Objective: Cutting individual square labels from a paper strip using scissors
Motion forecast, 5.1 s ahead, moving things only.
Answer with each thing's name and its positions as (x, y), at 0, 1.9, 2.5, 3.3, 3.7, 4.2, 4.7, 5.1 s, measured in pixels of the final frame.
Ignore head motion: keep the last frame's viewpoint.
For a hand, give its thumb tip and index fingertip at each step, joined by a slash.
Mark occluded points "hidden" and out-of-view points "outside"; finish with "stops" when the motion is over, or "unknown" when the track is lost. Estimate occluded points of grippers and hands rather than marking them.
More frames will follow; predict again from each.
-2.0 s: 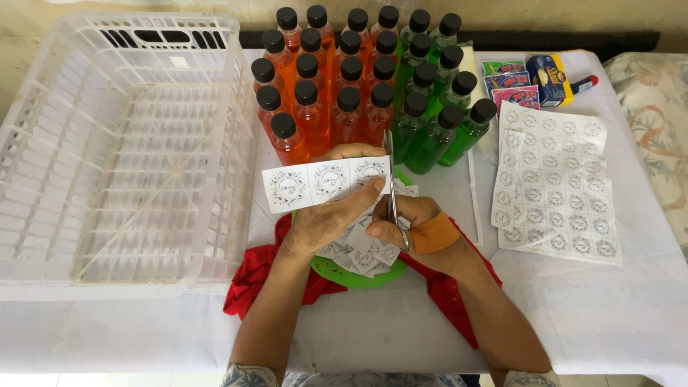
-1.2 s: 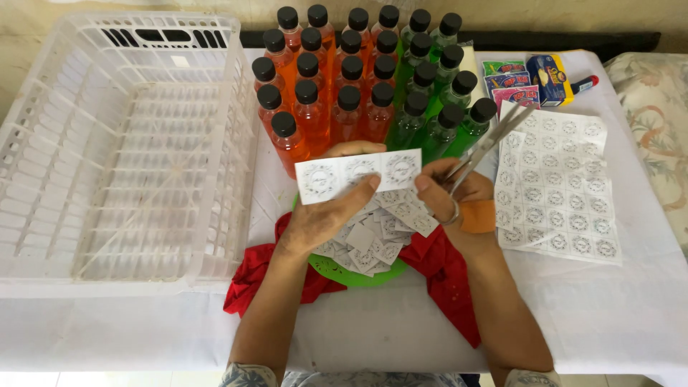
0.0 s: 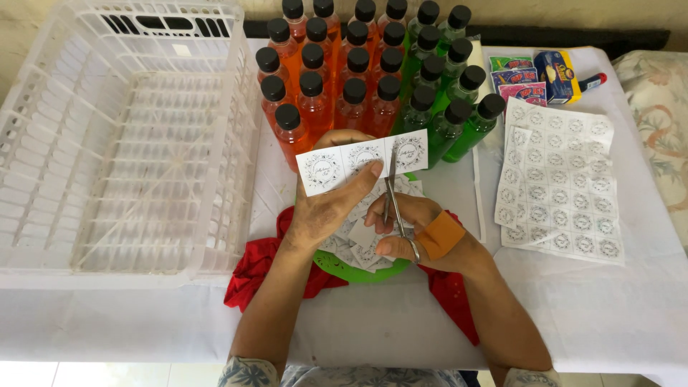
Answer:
right hand: (373, 250)/(368, 220) (370, 249)/(368, 216) (372, 247)/(368, 214) (371, 244)/(369, 214) (370, 238)/(368, 222) (366, 235)/(368, 232) (365, 235)/(369, 229) (372, 237)/(372, 226)

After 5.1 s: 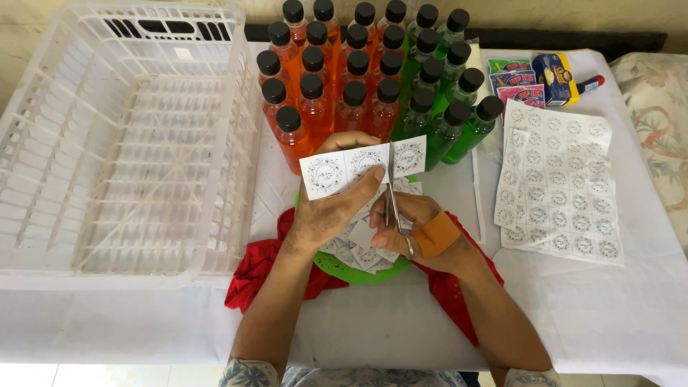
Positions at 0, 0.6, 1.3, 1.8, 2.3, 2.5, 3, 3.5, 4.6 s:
left hand: (377, 173)/(374, 143) (378, 168)/(374, 139) (378, 169)/(374, 140) (380, 167)/(372, 140) (388, 176)/(381, 150) (386, 175)/(380, 150) (383, 173)/(379, 149) (390, 176)/(389, 150) (389, 175)/(388, 153)

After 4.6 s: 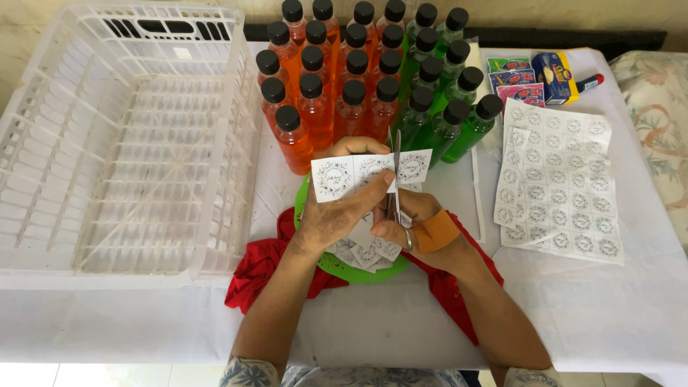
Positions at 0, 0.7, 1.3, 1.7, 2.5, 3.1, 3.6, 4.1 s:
metal scissors: (396, 187) (393, 185) (453, 162) (483, 149) (389, 191) stops
short paper label strip: (371, 174) (351, 178) (362, 180) (389, 167) (385, 154) (382, 154) stops
left hand: (388, 173)/(387, 151) (385, 173)/(386, 147) (387, 178)/(389, 159) (381, 176)/(380, 145) (374, 163)/(367, 137) stops
right hand: (375, 227)/(367, 215) (380, 224)/(369, 217) (420, 210)/(399, 196) (426, 202)/(416, 178) (369, 247)/(370, 217) (367, 238)/(365, 220) (363, 235)/(364, 229) (363, 234)/(365, 231)

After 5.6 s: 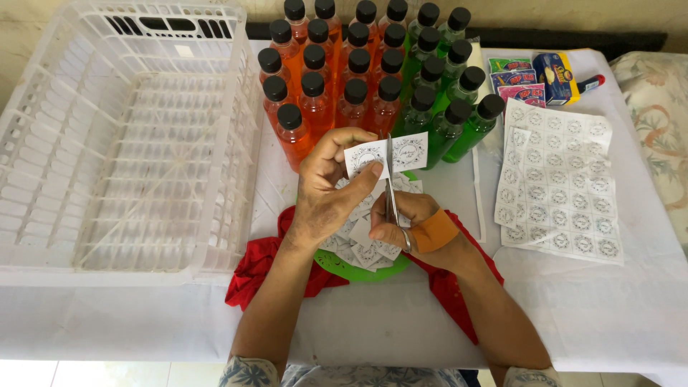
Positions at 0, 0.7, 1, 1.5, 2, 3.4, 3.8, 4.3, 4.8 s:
short paper label strip: (386, 156) (384, 155) (384, 155) (383, 159) (388, 168) (384, 167) (389, 174) (387, 171) (375, 173)
left hand: (378, 166)/(374, 137) (377, 166)/(374, 137) (376, 163)/(374, 135) (374, 157)/(370, 132) (382, 170)/(379, 148) (378, 169)/(377, 148) (385, 175)/(386, 155) stops
right hand: (368, 232)/(372, 227) (367, 227)/(374, 228) (368, 224)/(374, 227) (366, 230)/(374, 227) (370, 236)/(377, 226) (371, 228)/(380, 228) (372, 237)/(380, 227) (377, 218)/(385, 227) (382, 221)/(380, 223)

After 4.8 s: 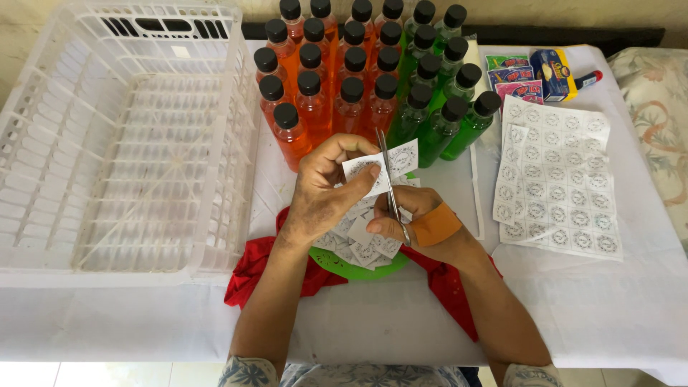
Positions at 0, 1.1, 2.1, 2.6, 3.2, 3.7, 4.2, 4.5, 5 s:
metal scissors: (389, 183) (616, 168) (576, 152) (576, 153) (450, 150) (453, 159) (503, 157) (448, 158) (397, 190)
long paper label strip: hidden (407, 201) (411, 199) (411, 195) (309, 174) (308, 191) (346, 174) (325, 144) (311, 139)
left hand: (377, 170)/(379, 149) (388, 180)/(396, 165) (409, 213)/(421, 187) (406, 194)/(395, 204) (311, 174)/(336, 167) (238, 180)/(271, 185) (398, 196)/(409, 161) (351, 139)/(349, 116) (366, 150)/(364, 135)
right hand: (378, 219)/(377, 222) (568, 198)/(514, 187) (495, 175)/(476, 175) (493, 176)/(475, 175) (411, 166)/(403, 164) (390, 197)/(395, 180) (424, 175)/(437, 169) (397, 199)/(402, 178) (373, 239)/(378, 221)

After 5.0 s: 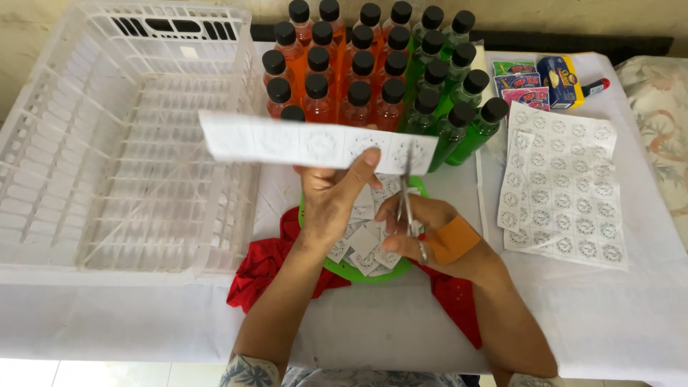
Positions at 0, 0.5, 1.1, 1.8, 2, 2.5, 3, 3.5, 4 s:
long paper label strip: (320, 144) (323, 164) (332, 173) (333, 174) (332, 174) (328, 172) (323, 170) (322, 169) (330, 172)
left hand: (375, 156)/(373, 141) (379, 171)/(382, 160) (387, 165)/(392, 162) (387, 165)/(393, 171) (389, 164)/(392, 170) (384, 160)/(387, 169) (379, 157)/(383, 160) (377, 156)/(381, 156) (383, 160)/(386, 131)
right hand: (379, 245)/(384, 226) (380, 254)/(379, 221) (379, 250)/(375, 222) (380, 246)/(375, 220) (379, 245)/(375, 219) (375, 244)/(373, 219) (373, 242)/(374, 228) (381, 228)/(374, 229) (379, 236)/(373, 220)

